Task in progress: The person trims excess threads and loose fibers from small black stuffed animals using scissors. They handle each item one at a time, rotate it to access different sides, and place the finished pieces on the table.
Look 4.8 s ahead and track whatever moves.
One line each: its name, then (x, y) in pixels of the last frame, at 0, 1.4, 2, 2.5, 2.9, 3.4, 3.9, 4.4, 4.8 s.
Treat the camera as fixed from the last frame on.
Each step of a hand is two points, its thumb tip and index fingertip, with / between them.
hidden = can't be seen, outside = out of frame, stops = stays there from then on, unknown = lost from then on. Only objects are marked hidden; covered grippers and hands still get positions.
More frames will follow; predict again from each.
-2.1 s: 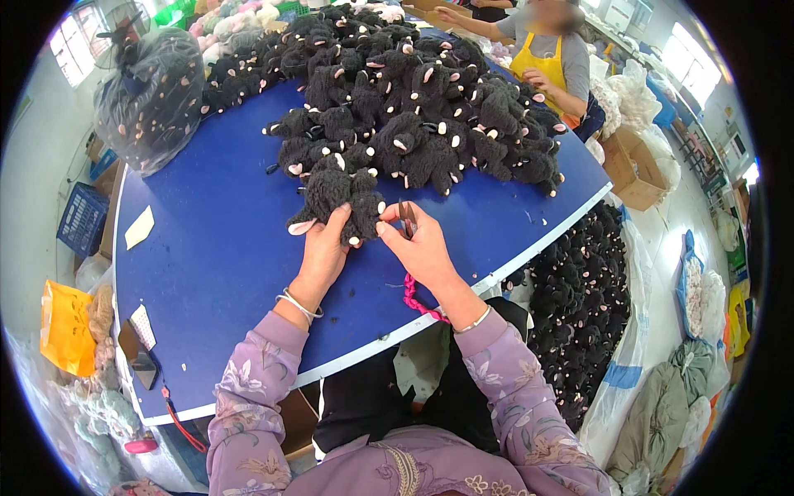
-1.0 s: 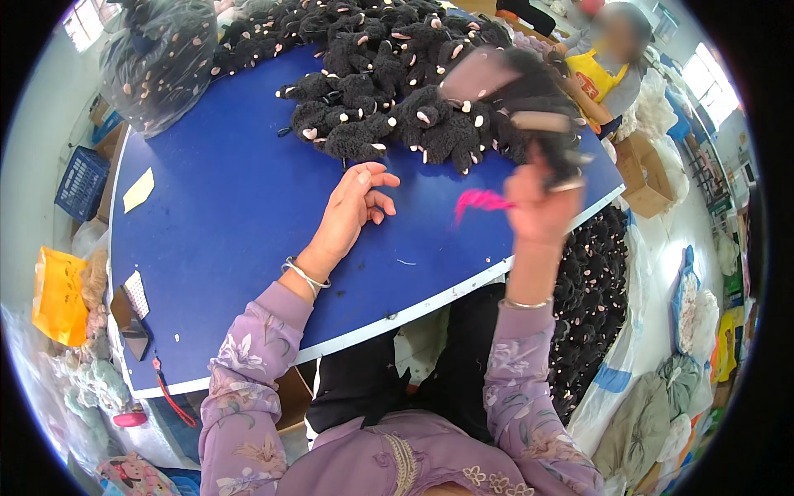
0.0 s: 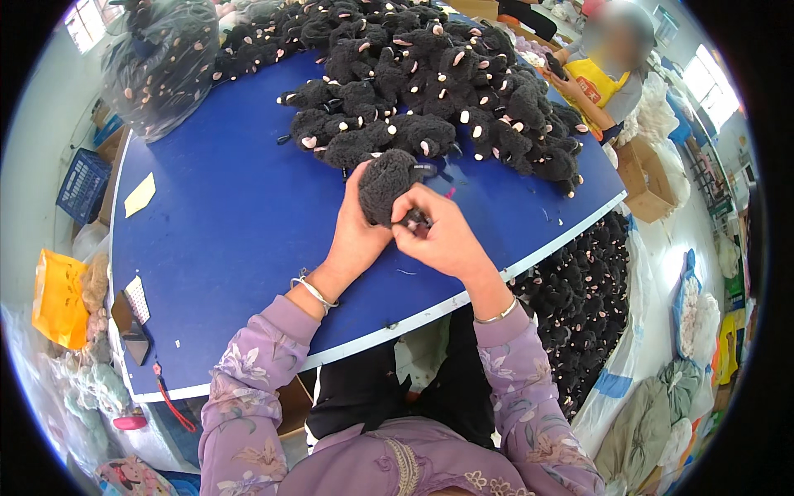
thread snips with pink cord: (419, 221) (448, 184) (433, 192) (475, 138) (463, 133) (442, 162) (460, 158) (435, 169) (452, 173)
black plush animal: (390, 186) (381, 177) (395, 195) (652, 189) hidden hidden hidden hidden hidden
black plush animal: (422, 134) (422, 134) (422, 134) (422, 134) (419, 142) (400, 202) (411, 180) (411, 228) (374, 197)
left hand: (403, 214)/(376, 165) (385, 191)/(413, 201) (412, 224)/(415, 244) (419, 223)/(426, 235) (403, 207)/(401, 192) (398, 204)/(398, 200) (399, 201)/(396, 179) (405, 216)/(408, 204) (362, 180)/(371, 173)
right hand: (400, 228)/(403, 218) (427, 183)/(423, 192) (417, 203)/(417, 201) (458, 131)/(460, 127) (437, 152)/(437, 146) (430, 164)/(417, 171) (434, 162)/(429, 162) (419, 177)/(415, 185) (422, 176)/(424, 181)

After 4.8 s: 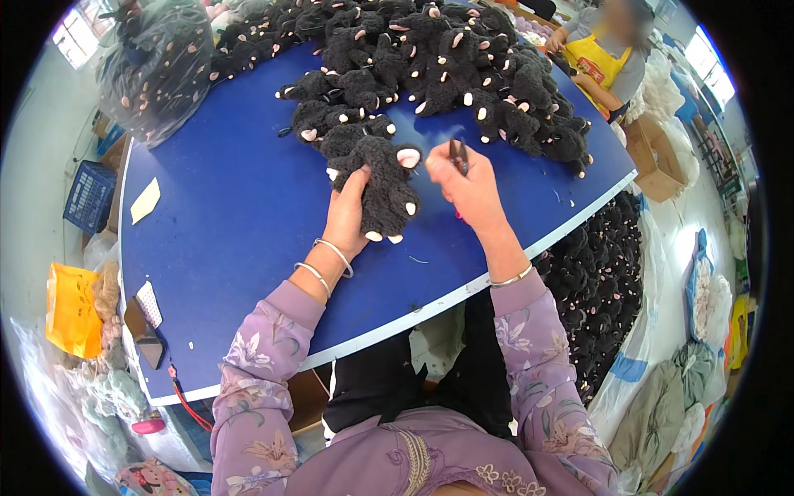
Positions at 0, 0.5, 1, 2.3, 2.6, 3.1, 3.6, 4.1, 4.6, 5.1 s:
thread snips with pink cord: (459, 157) (438, 168) (466, 151) hidden (458, 143) (444, 158) (421, 196) (441, 178) (557, 124) (517, 126)
black plush animal: (378, 186) (377, 187) (394, 199) (381, 188) (394, 199) (394, 201) (355, 168) (365, 169) (493, 133) (635, 295)
black plush animal: (354, 134) (354, 134) (354, 134) (354, 134) (354, 134) (354, 134) (354, 134) (354, 134) (354, 134) (375, 142)
left hand: (367, 169)/(376, 161) (358, 171)/(376, 165) (390, 194)/(394, 178) (390, 187)/(388, 178) (378, 172)/(389, 175) (384, 177)/(392, 168) (332, 156)/(349, 151) (369, 165)/(367, 154) (369, 166)/(372, 160) (365, 177)/(361, 164)
right hand: (428, 162)/(430, 167) (421, 171)/(417, 171) (443, 156)/(433, 161) (434, 159)/(437, 188) (455, 146)/(443, 164) (420, 169)/(424, 168) (396, 208)/(407, 196) (410, 187)/(419, 178) (547, 140)/(539, 132) (503, 121)/(489, 132)

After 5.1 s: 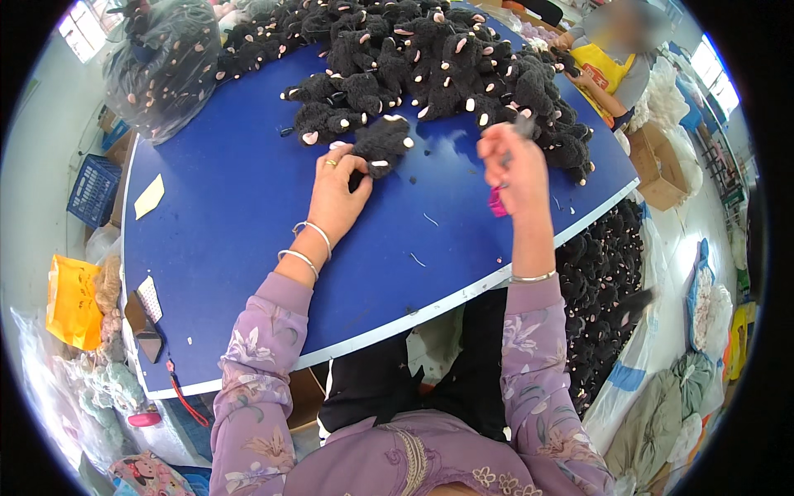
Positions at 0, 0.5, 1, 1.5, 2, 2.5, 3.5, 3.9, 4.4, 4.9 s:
thread snips with pink cord: (519, 133) (456, 159) (480, 157) (455, 172) (589, 158) (474, 177) (509, 162) (525, 175) (518, 180) (514, 179)
black plush animal: (377, 145) (411, 166) (389, 172) (387, 178) (710, 124) hidden hidden hidden hidden hidden
black plush animal: (323, 123) (323, 123) (323, 123) (323, 123) (323, 123) (323, 123) (323, 123) (323, 123) (460, 216) (470, 235)
left hand: (367, 180)/(363, 167) (382, 177)/(372, 166) (377, 176)/(387, 175) (364, 168)/(377, 171) (373, 161)/(385, 174) (348, 3)/outside (430, 142)/(420, 127) (394, 138)/(386, 104) (449, 215)/(440, 166) (296, 102)/(270, 91)
right hand: (504, 127)/(490, 138) (431, 167)/(442, 164) (452, 158)/(448, 167) (426, 179)/(428, 177) (608, 139)/(580, 126) (457, 175)/(453, 183) (495, 156)/(484, 165) (510, 170)/(499, 175) (503, 173)/(491, 185) (502, 173)/(490, 186)

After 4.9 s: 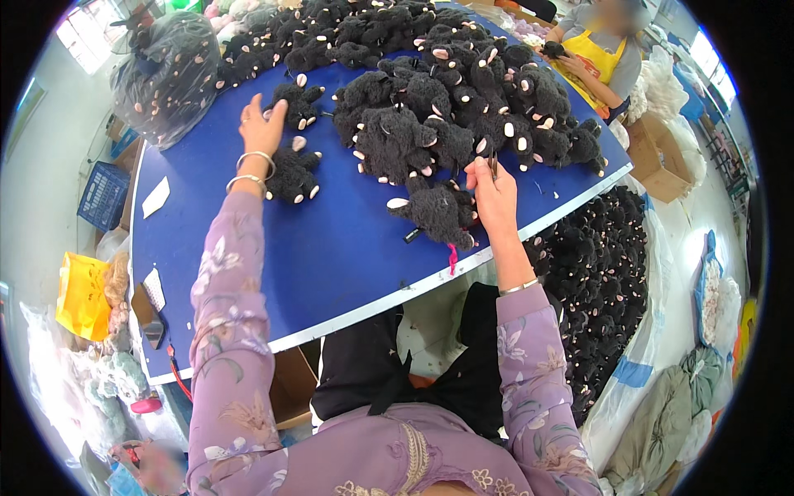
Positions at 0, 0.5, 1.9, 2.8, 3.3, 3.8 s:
thread snips with pink cord: (493, 166) (501, 162) (533, 223) (499, 212) (493, 231) (438, 230)
black plush animal: (437, 211) (437, 211) (395, 210) (433, 191) (396, 203) (390, 208)
black plush animal: (292, 175) (350, 177) (335, 169) stops
black plush animal: (296, 104) (341, 92) stops
left hand: (287, 106)/(265, 97) (346, 94)/(345, 88) (377, 206)/(370, 185) (381, 207)/(381, 183) (388, 214)/(396, 195) (400, 220)/(404, 206)
right hand: (479, 161)/(469, 174) (487, 157)/(475, 170) (516, 209)/(498, 232) (460, 206)/(466, 196) (463, 223)/(462, 218) (415, 220)/(423, 211)

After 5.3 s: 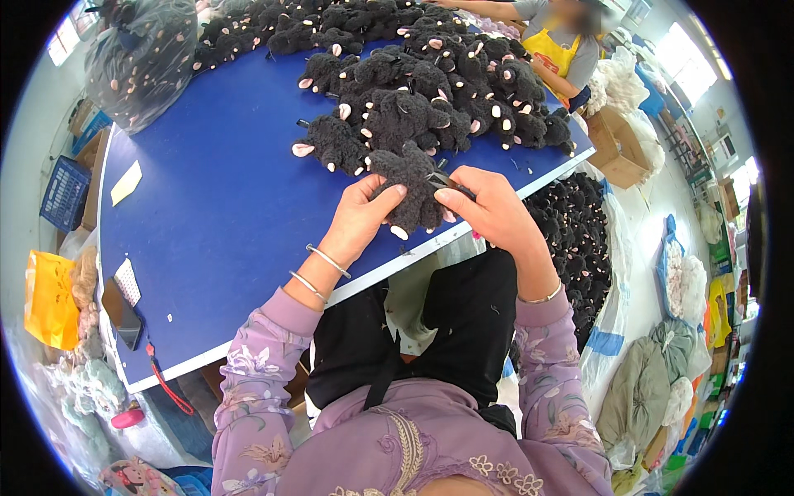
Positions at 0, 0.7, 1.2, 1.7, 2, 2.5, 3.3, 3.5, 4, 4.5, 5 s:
thread snips with pink cord: (450, 186) (446, 186) (455, 165) (451, 153) (466, 177) (460, 151) (485, 149) (484, 154) (470, 173) (455, 184) (450, 176)
black plush animal: (411, 187) (408, 189) (417, 191) (404, 181) (420, 191) (437, 207) (432, 202) (441, 206) (435, 207) (422, 218) (420, 214)
left hand: (400, 185)/(406, 186) (402, 190)/(408, 185) (407, 194)/(412, 189) (369, 174)/(394, 175) (390, 187)/(410, 210) (428, 231)/(420, 243) (429, 236)/(418, 247) (428, 240)/(424, 238) (418, 210)/(412, 193) (411, 199)/(410, 202) (400, 191)/(400, 198)
right hand: (443, 195)/(460, 202) (436, 194)/(458, 200) (453, 176)/(462, 190) (461, 185)/(462, 153) (440, 194)/(441, 176) (438, 159)/(441, 158) (466, 150)/(464, 158) (466, 163)/(459, 166) (450, 189)/(444, 181) (436, 202)/(428, 193) (431, 190)/(427, 185)

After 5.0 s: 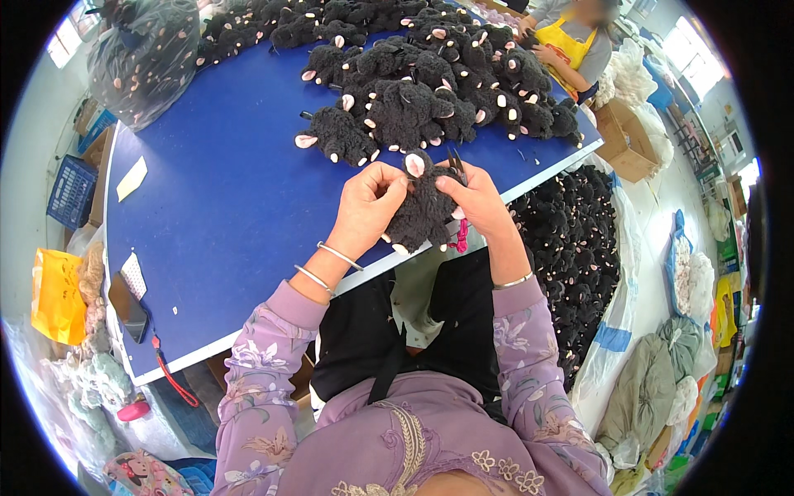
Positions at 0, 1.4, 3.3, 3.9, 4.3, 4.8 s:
thread snips with pink cord: (455, 166) (426, 182) (465, 172) (459, 155) (497, 156) (487, 117)
black plush animal: (339, 134) (339, 134) (361, 143) (407, 138) (405, 149) (427, 166)
left hand: (404, 181)/(404, 189) (401, 180)/(397, 183) (353, 166)/(345, 161) (382, 176)/(382, 159) (393, 178)/(402, 157) (411, 197)/(425, 193)
right hand: (435, 180)/(432, 176) (429, 193)/(447, 189) (454, 174)/(441, 178) (424, 162)/(427, 150) (474, 149)/(458, 156) (462, 122)/(470, 137)

